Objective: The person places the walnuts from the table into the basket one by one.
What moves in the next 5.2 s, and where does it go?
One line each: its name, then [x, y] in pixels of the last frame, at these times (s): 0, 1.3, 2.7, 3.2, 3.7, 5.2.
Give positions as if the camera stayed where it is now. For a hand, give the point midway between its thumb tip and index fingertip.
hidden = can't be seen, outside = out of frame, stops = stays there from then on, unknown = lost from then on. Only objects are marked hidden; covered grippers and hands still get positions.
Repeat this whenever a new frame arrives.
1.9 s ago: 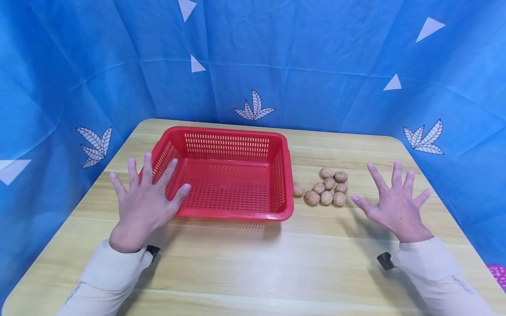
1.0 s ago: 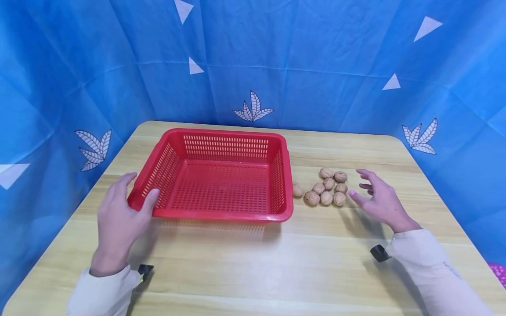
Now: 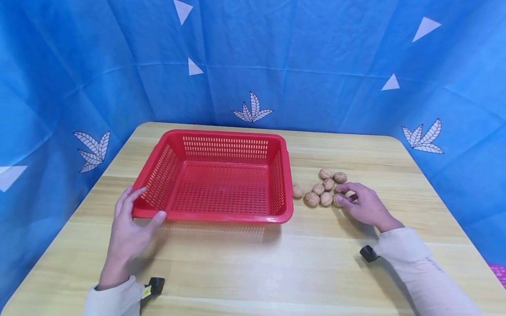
walnut: [338, 200] [343, 196] [333, 169] [324, 162] [312, 156] [268, 151]
left hand: [149, 199] [150, 211] stops
right hand: [335, 196] [339, 196] [331, 169] [320, 162] [308, 155] [262, 152]

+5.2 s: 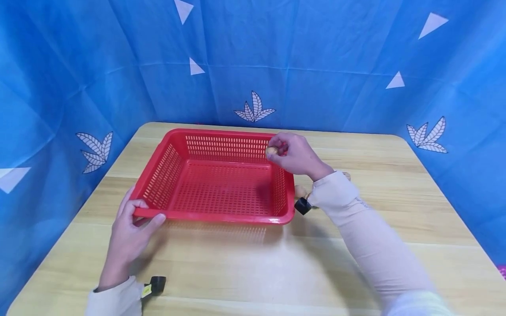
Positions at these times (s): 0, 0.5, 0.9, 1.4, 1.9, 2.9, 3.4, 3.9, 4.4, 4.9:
walnut: [271, 153] [255, 155] [250, 158] [250, 159] [266, 206] stops
right hand: [264, 152] [249, 154] [245, 158] [244, 160] [247, 156] [306, 148] [328, 152] [339, 166] [337, 173] [338, 174]

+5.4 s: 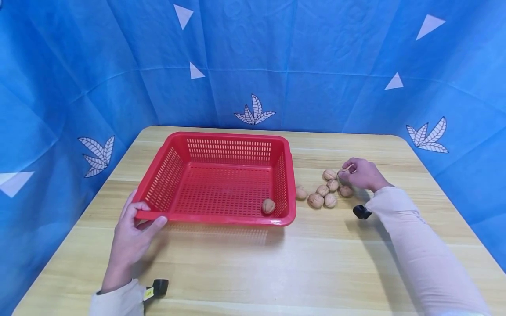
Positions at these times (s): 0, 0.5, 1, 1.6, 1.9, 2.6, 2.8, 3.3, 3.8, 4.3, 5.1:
walnut: [343, 176] [342, 173] [335, 167] [330, 163] [326, 161] [314, 153] [311, 151] [302, 147] [290, 145] [276, 146] [259, 155]
right hand: [338, 172] [339, 169] [332, 164] [327, 161] [322, 159] [311, 151] [308, 149] [296, 147] [284, 145] [270, 146] [252, 156]

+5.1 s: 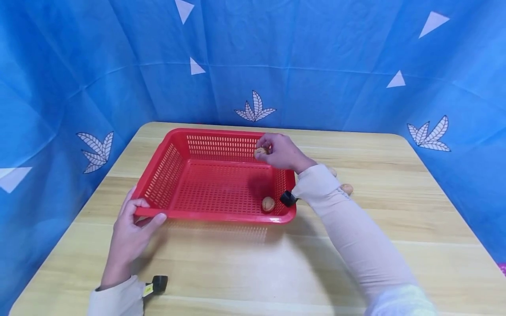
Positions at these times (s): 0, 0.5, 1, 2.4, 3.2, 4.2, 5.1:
walnut: [260, 154] [226, 210] stops
walnut: [333, 172] [333, 172] [333, 172] [333, 172] [328, 174] [325, 164] [319, 160]
right hand: [253, 154] [253, 154] [265, 149] [323, 159] [326, 168] [322, 161] [314, 157]

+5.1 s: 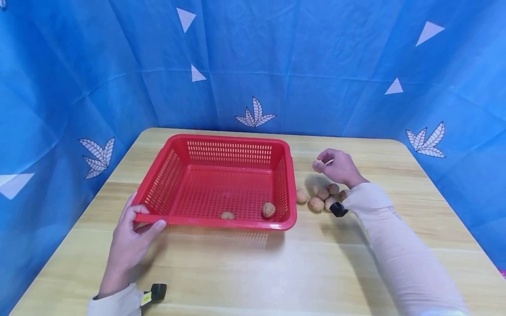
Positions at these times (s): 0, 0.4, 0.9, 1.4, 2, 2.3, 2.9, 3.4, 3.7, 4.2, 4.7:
walnut: [319, 166] [315, 162] [309, 159] [300, 154] [295, 151] [289, 151] [279, 151] [268, 156] [260, 159] [253, 172] [246, 207]
right hand: [314, 163] [310, 160] [304, 155] [296, 150] [290, 148] [284, 147] [273, 149] [260, 153] [253, 156] [249, 158] [258, 155]

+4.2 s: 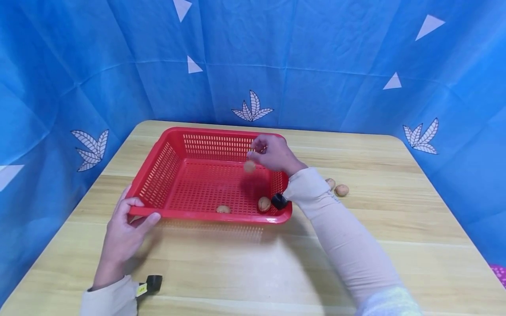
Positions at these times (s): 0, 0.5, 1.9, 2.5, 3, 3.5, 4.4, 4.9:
walnut: [250, 167] [242, 202] stops
walnut: [342, 190] [342, 190] [342, 190] [342, 190] [341, 189] [342, 187] [332, 167] [321, 158]
right hand: [246, 153] [255, 149] [322, 163] [335, 180] [335, 187] [336, 182] [327, 163] [316, 157]

